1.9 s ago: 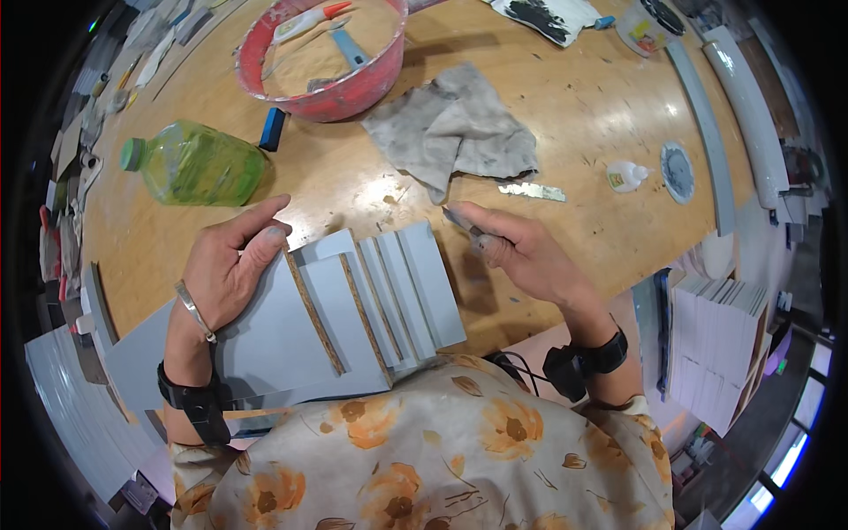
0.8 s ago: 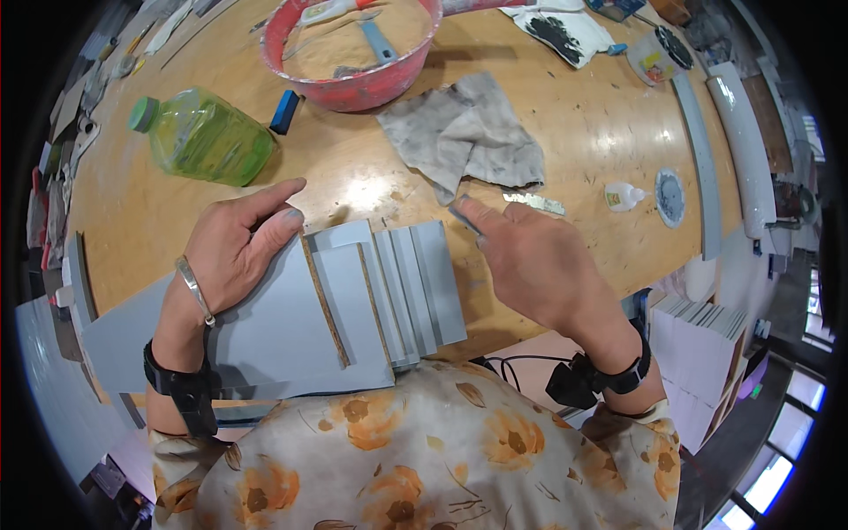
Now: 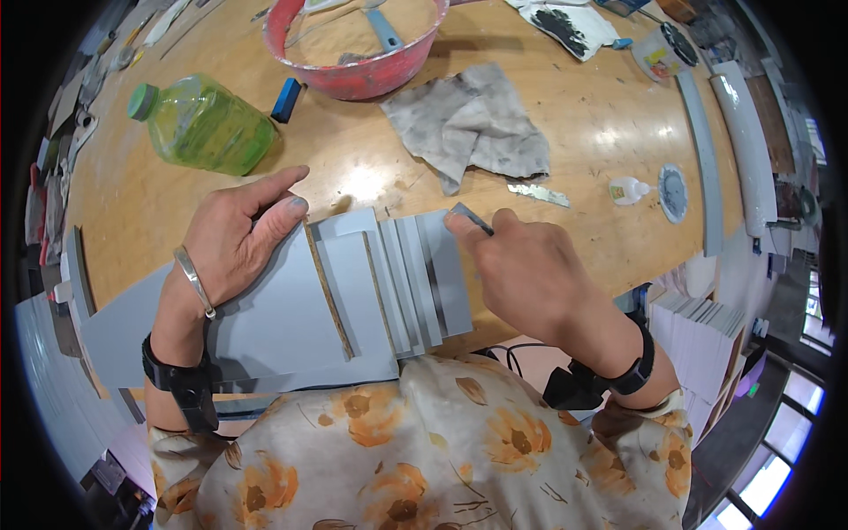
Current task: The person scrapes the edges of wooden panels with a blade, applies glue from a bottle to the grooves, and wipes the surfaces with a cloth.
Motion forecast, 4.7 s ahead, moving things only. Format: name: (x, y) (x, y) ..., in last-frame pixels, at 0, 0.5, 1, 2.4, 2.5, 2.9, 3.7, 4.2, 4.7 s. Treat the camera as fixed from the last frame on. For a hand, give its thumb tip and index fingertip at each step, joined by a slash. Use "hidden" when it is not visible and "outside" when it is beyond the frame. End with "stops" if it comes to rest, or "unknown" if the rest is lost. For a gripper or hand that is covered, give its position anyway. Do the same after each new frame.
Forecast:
blue-handled metal scraper: (474, 219) (491, 210) (460, 233) (472, 225) (472, 221) (476, 179) (450, 213) (452, 198) (433, 219)
right hand: (497, 261)/(465, 220) (511, 241)/(493, 201) (473, 260)/(452, 211) (449, 241)/(463, 163) (445, 236)/(458, 164) (465, 175)/(474, 135) (445, 211)/(455, 174) (491, 201)/(455, 186) (471, 209)/(428, 200)

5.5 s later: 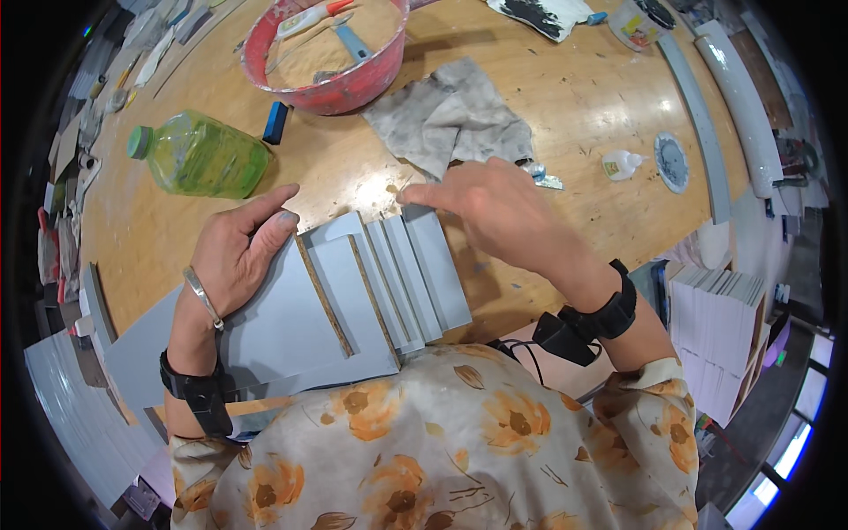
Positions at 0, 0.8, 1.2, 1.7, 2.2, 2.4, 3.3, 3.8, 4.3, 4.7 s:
stack of gray wooden panels: (313, 307) (310, 299) (320, 306) (312, 302) (348, 313) (348, 313) (326, 305) (316, 312) stops
blue-handled metal scraper: (421, 209) (474, 227) (492, 213) (487, 212) (488, 326) (489, 333) (503, 317) (487, 317) (487, 316) (484, 336)
left hand: (291, 217)/(288, 194) (277, 213)/(277, 185) (295, 205)/(298, 174) (436, 216)/(401, 185) (444, 193)/(429, 148) (352, 198)/(348, 133) (323, 226)/(315, 178) (329, 227)/(322, 180) stops
right hand: (458, 205)/(417, 195) (482, 232)/(466, 196) (495, 233)/(487, 198) (497, 233)/(489, 205) (495, 348)/(486, 312) (491, 355)/(489, 318) (506, 345)/(504, 306) (502, 357)/(486, 320) (506, 346)/(493, 312) (498, 359)/(487, 326)

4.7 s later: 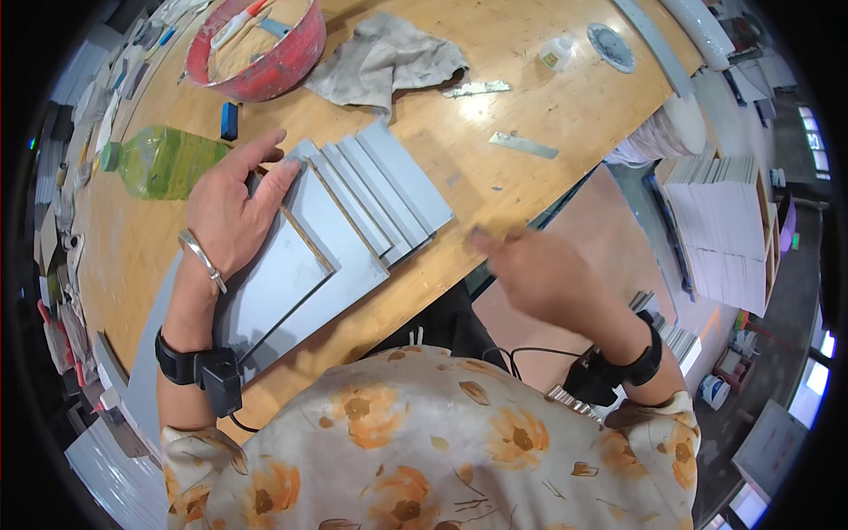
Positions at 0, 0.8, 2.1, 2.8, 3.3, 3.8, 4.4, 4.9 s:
blue-handled metal scraper: (480, 241) (506, 197) (444, 196) (502, 155) (415, 76) (466, 127) (435, 177) (516, 178)
stained gray cloth: (386, 64) (386, 64) (386, 64) (386, 64) (391, 74) (420, 113) (436, 137) (416, 42)
left hand: (290, 164)/(276, 136) (282, 164)/(273, 137) (284, 163)/(274, 137) (267, 165)/(260, 137) (271, 168)/(264, 141) (260, 171)/(256, 147) (262, 173)/(257, 149) (300, 157)/(289, 124)
right hand: (502, 260)/(479, 231) (493, 217)/(492, 170) (471, 220)/(437, 174) (469, 171)/(469, 141) (399, 103)/(395, 95) (439, 163)/(447, 159) (431, 187)/(429, 171) (486, 191)/(480, 177)

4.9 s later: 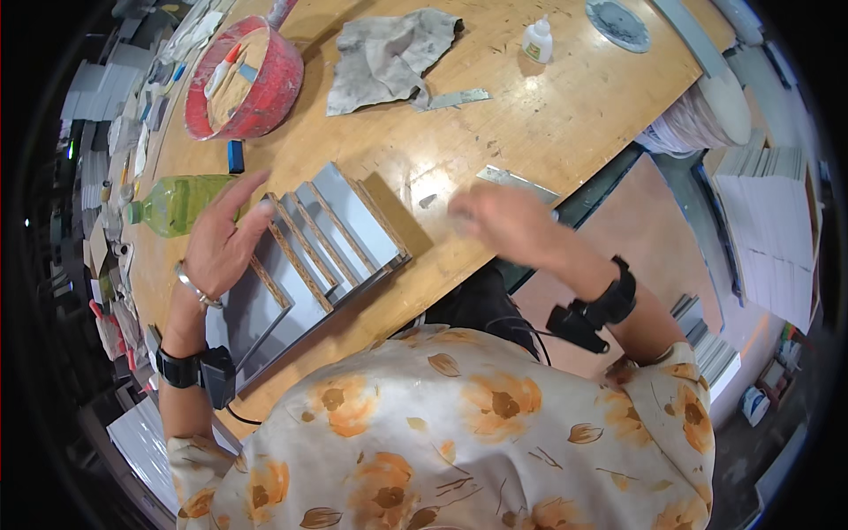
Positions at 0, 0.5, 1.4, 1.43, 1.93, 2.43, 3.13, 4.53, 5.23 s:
stack of gray wooden panels: (281, 276) (280, 276) (264, 283) (264, 285) (260, 295) (262, 301) (261, 299) (263, 294) (269, 293)
blue-handled metal scraper: (464, 212) (472, 197) (440, 142) stops
plain steel knife blade: (517, 182) (517, 182) (511, 79) (514, 79) (521, 109) (409, 173) (392, 195) (416, 191) (428, 235)
left hand: (269, 208)/(265, 173) (355, 198)/(348, 176) (393, 282)/(383, 272) (391, 284)/(382, 274) (369, 280)/(375, 257) (220, 277)/(214, 246) (219, 274)/(208, 247) stops
right hand: (466, 212)/(462, 197) (438, 218)/(428, 209) (488, 128)/(487, 98) (503, 119)/(506, 90) (547, 123)/(546, 114) (444, 175)/(436, 166) (425, 190)/(421, 185) (443, 204)/(440, 191) (451, 281)/(440, 277)

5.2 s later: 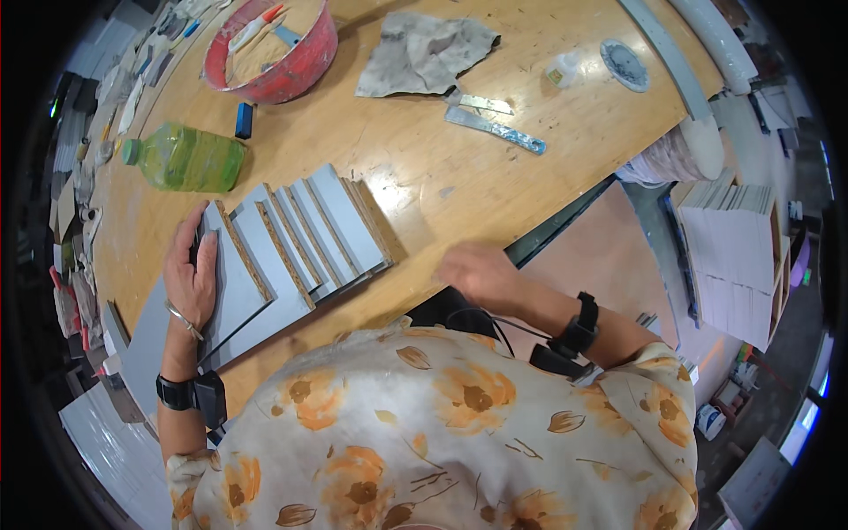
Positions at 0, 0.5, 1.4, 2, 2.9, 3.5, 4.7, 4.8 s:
plain steel knife blade: (440, 224) (444, 257) (543, 132) (533, 119) (437, 160) (420, 157) (406, 213) (406, 233)
right hand: (455, 271)/(444, 267) (467, 249)/(457, 246) (435, 235)/(421, 198) (548, 128)/(540, 111) (453, 162)/(451, 156) (435, 156)/(433, 152) (431, 213)/(424, 209) (430, 224)/(423, 218)

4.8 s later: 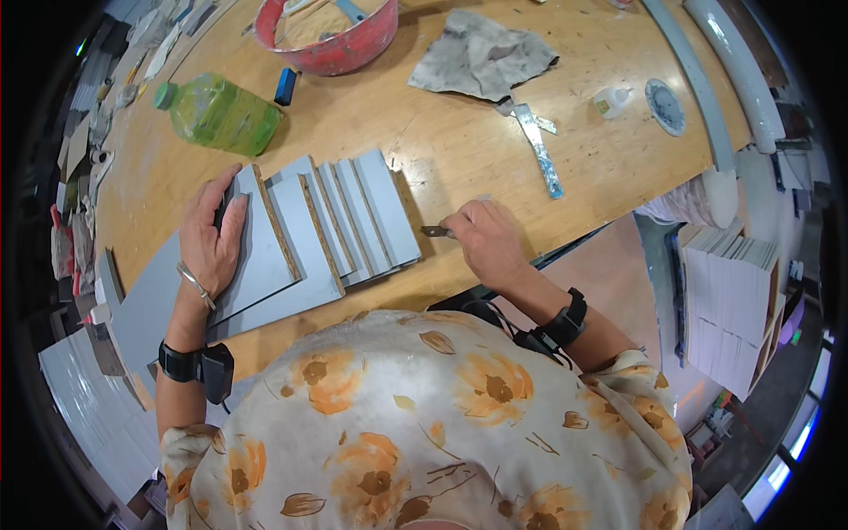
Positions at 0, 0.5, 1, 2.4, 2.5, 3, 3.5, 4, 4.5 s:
stack of gray wooden panels: (281, 248) (280, 246) (278, 241) (272, 254) (272, 253) (256, 261) (256, 262) (308, 236) (277, 220)
plain steel knife blade: (437, 231) (479, 229) (457, 217) (590, 136) stops
left hand: (239, 200)/(234, 169) (234, 199)/(232, 170) (229, 196)/(228, 166) (148, 330)/(152, 318) (149, 329)/(153, 317) (148, 327)/(147, 317) (158, 335)/(152, 326) (188, 330)/(182, 325) (165, 345)/(170, 333)
right hand: (460, 226)/(454, 219) (497, 225)/(492, 223) (475, 211)/(465, 214) (400, 193)/(419, 149) (404, 198)/(423, 162) (365, 224)/(386, 171) (396, 179)/(386, 158) (459, 153)/(450, 127) (476, 146)/(459, 122)

